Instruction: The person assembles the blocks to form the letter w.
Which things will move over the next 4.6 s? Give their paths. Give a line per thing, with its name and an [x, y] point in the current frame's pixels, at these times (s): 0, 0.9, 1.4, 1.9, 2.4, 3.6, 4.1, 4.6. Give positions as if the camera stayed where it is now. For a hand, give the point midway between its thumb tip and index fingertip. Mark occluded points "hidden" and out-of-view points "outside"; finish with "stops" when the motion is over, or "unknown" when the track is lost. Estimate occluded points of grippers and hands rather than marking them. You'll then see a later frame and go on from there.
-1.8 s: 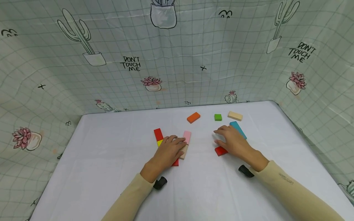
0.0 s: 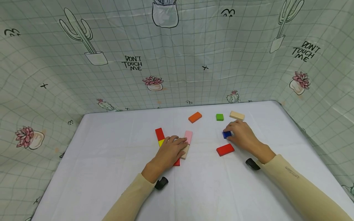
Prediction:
small dark blue square block: [227, 134] [213, 132] [211, 133] [205, 133] [201, 132] [198, 131] [196, 130] [195, 130]
right hand: [226, 135] [213, 132] [212, 133] [206, 132] [202, 131] [199, 131] stops

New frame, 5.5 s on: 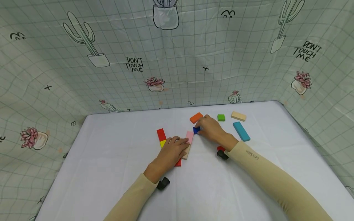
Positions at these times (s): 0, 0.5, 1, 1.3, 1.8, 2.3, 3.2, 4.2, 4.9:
left hand: [189, 148] [189, 147] [190, 148] [191, 147] [193, 143] [197, 139] stops
right hand: [198, 130] [197, 130] [203, 129] [209, 129] [219, 126] [228, 123] [229, 143] [221, 148] [216, 146]

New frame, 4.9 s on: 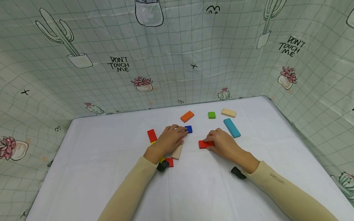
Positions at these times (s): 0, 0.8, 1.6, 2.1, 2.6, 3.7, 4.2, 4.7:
red rectangular block: [206, 144] [202, 141] [199, 137] stops
right hand: [207, 144] [204, 141] [200, 137] [200, 136] [200, 135] [206, 127] [204, 124] [194, 117]

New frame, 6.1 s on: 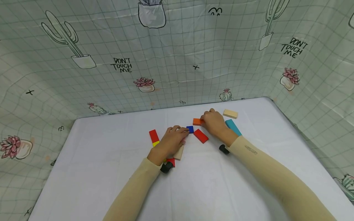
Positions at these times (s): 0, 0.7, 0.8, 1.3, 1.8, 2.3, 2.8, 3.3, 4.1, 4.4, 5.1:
orange rectangular block: [199, 122] [209, 128] [211, 130] [217, 139] [215, 146] [212, 146] stops
right hand: [203, 121] [215, 129] [216, 131] [222, 140] [219, 149] [215, 149] [214, 148] [214, 148] [214, 148] [214, 148] [220, 142]

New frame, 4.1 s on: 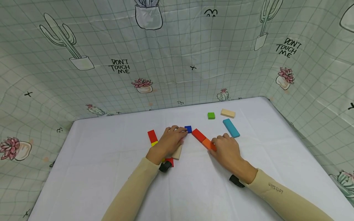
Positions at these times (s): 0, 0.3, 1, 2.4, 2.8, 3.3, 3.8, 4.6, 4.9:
small green square block: [211, 115] [211, 115] [211, 115] [211, 115] [211, 115] [211, 115] [213, 122] [221, 137] [223, 142]
left hand: [188, 137] [188, 137] [198, 138] [206, 142] stops
right hand: [212, 147] [212, 147] [218, 141] [223, 123] [218, 119] [211, 116] [213, 122] [222, 138] [224, 143]

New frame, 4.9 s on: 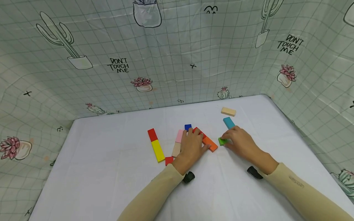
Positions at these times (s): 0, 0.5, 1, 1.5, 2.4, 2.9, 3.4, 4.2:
small green square block: [223, 141] [224, 146] stops
left hand: [207, 141] [207, 141] [207, 141] [207, 141] [207, 141] [213, 141] [217, 146] [215, 144]
right hand: [224, 142] [225, 147] [224, 148] [224, 149] [230, 139] [235, 133] [236, 131] [233, 130]

